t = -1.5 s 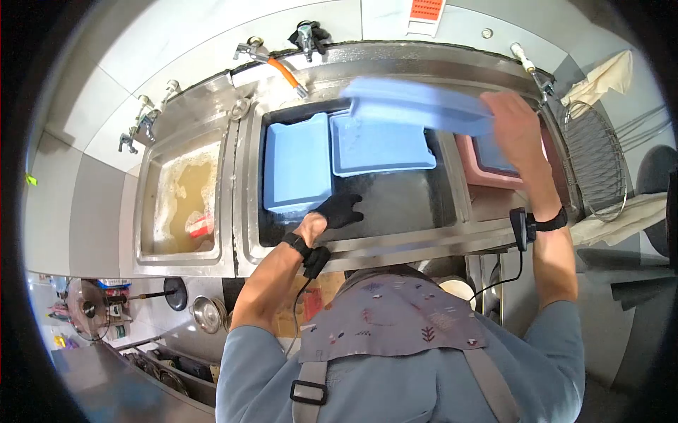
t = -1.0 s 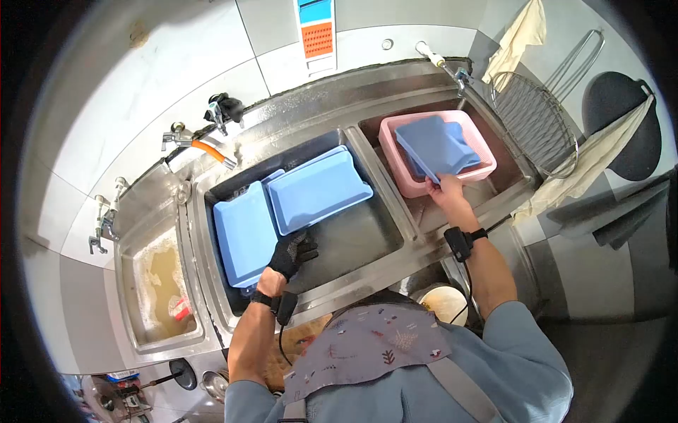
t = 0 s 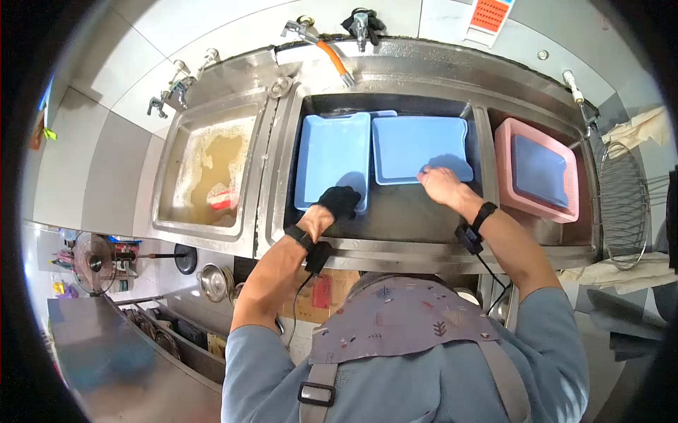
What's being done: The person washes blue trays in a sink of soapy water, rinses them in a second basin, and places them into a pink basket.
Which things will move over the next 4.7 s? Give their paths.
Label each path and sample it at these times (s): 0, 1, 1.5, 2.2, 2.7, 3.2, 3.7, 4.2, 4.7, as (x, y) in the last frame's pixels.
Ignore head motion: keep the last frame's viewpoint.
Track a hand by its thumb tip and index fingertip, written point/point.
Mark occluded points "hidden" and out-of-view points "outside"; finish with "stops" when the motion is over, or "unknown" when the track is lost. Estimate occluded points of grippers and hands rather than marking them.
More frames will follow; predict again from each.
stack of blue plastic trays: (421, 148) (420, 197) (410, 209) (423, 205) stops
left hand: (353, 213)/(354, 202) (381, 193)/(363, 195) (380, 203)/(362, 203) (379, 200)/(368, 196) (407, 188)/(412, 192) (408, 195)/(402, 200) (398, 188)/(397, 183) (396, 193)/(402, 186) (398, 187)/(403, 182)
right hand: (426, 183)/(424, 179) (426, 172)/(426, 164) (425, 187)/(426, 182) (436, 190)/(441, 188) (445, 201)/(449, 199) (439, 181)/(435, 178) (435, 178)/(435, 173) (441, 180)/(441, 179) (438, 183)/(439, 178)

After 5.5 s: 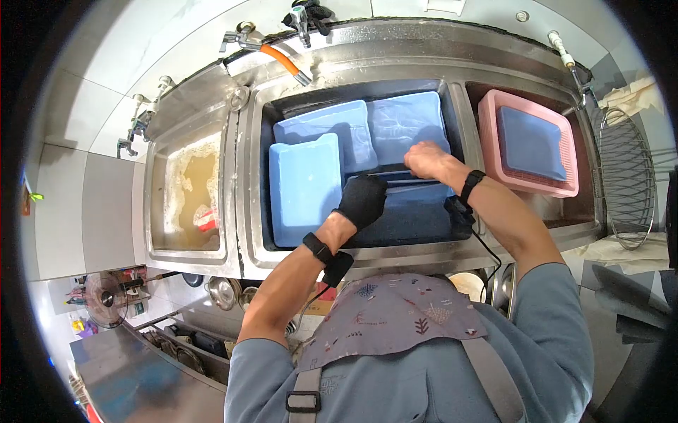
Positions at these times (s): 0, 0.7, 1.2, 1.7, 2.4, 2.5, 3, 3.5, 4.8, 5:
stack of blue plastic trays: (403, 198) (406, 201) (405, 198) (402, 204) (406, 195) (403, 194) (398, 184) (402, 104) (438, 118) (442, 106)
left hand: (383, 194)/(379, 192) (376, 175)/(380, 172) (379, 182)/(379, 177) (372, 177)/(371, 176) (378, 178)/(385, 164) (377, 181)/(385, 164) (369, 182)/(372, 169) (352, 136)/(349, 118) (417, 116)/(406, 103) (404, 100)/(396, 102)
right hand: (415, 170)/(416, 166) (412, 160)/(412, 160) (424, 161)/(423, 159) (410, 161)/(409, 161) (430, 182)/(427, 172) (422, 191)/(419, 172) (429, 185)/(423, 175) (466, 139)/(470, 123) (506, 159)/(518, 142) (533, 190)/(543, 179)

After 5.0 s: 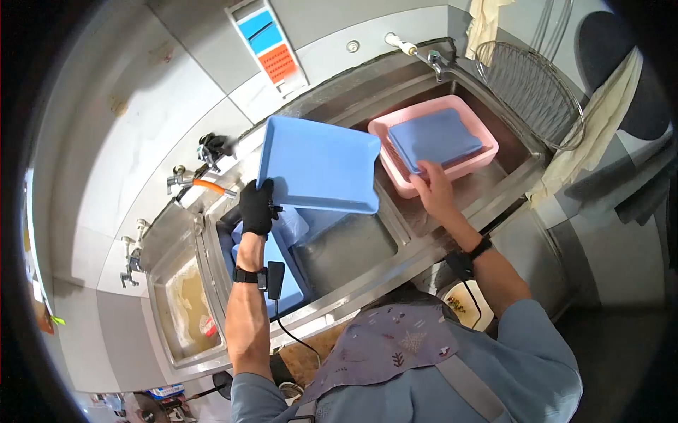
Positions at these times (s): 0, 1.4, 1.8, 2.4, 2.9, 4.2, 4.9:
stack of blue plastic trays: (320, 165) (439, 136) stops
blue plastic tray: (265, 215) (265, 215) (269, 219) (308, 211) (340, 237) (325, 221) (339, 185)
left hand: (273, 181)/(273, 185) (321, 245)/(318, 242) (286, 275)/(282, 271) (294, 276)/(295, 268) (303, 272)/(298, 266) (303, 257)/(301, 254) (298, 228)/(302, 225)
right hand: (412, 179)/(419, 164) (331, 182)/(341, 176) (291, 216)/(300, 209) (318, 196)/(326, 190) (347, 214)/(348, 208) (302, 207)/(309, 201) (364, 173)/(371, 168)

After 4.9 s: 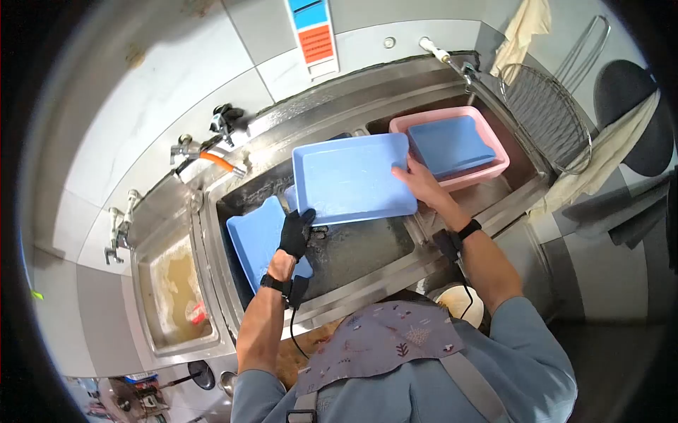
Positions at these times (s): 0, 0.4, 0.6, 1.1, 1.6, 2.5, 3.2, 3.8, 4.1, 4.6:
blue plastic tray: (354, 178) (406, 159) (435, 148) (449, 143) stops
nested blue plastic trays: (321, 192) (321, 192) (321, 192) (321, 192) (331, 193) (333, 195) (337, 203) (341, 209) stops
left hand: (312, 217)/(317, 214) (382, 169)/(391, 181) (417, 162)/(420, 178) (388, 209)/(387, 216) (291, 264)/(283, 259) (324, 233)/(320, 234) (316, 226)/(319, 226) (328, 242)/(321, 234) (328, 241)/(318, 233) (331, 241)/(316, 232)
right hand: (396, 168)/(399, 165) (464, 169)/(470, 165) (474, 177)/(476, 173) (421, 169)/(419, 166) (313, 243)/(322, 236) (329, 168)/(327, 163) (329, 168)/(328, 166) (330, 171)/(332, 171) (333, 175)/(334, 174) (334, 177)/(334, 176)

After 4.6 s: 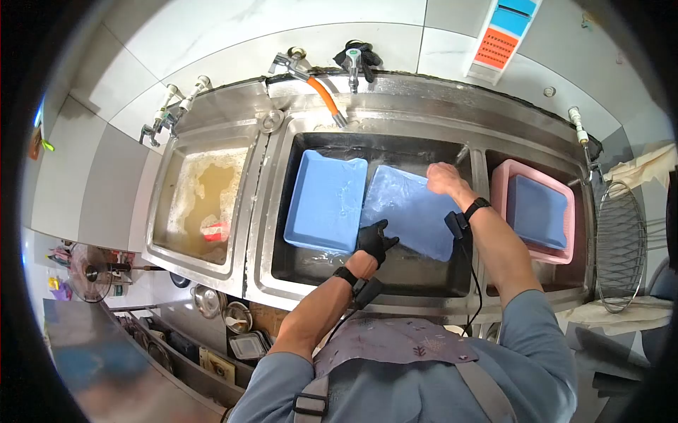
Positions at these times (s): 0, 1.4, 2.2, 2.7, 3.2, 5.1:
nested blue plastic trays: (411, 210) (427, 211) (396, 179) (404, 178) (435, 167) (534, 212)
deep blue plastic tray: hidden hidden (420, 237) (420, 237) (420, 237) (412, 206)
left hand: (396, 240)/(385, 222) (391, 220)/(391, 218) (355, 182)/(336, 167) (372, 187)/(360, 172) (401, 208)/(392, 190) (367, 240)/(366, 236)
right hand: (434, 182)/(433, 180) (446, 201)/(445, 195) (435, 189)/(440, 172) (447, 184)/(457, 174) (488, 218)/(484, 210) (431, 179)/(430, 170)

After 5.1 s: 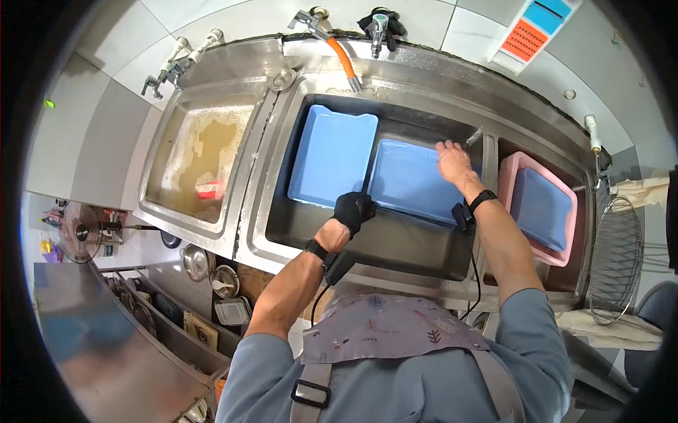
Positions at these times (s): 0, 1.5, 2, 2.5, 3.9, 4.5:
deep blue plastic tray: (418, 182) (419, 158) (419, 156) (437, 137) (549, 212) (552, 222)
blue plastic tray: hidden hidden hidden (414, 169) (427, 207) (423, 179)
left hand: (368, 211)/(368, 206) (374, 180)/(374, 180) (370, 182)/(371, 180) (379, 181)/(377, 178) (385, 210)/(387, 203) (381, 204)/(384, 202)
right hand: (441, 157)/(441, 148) (406, 181)/(407, 177) (405, 184)/(403, 180) (446, 130)/(445, 130) (538, 229)/(539, 223) (463, 211)/(461, 197)

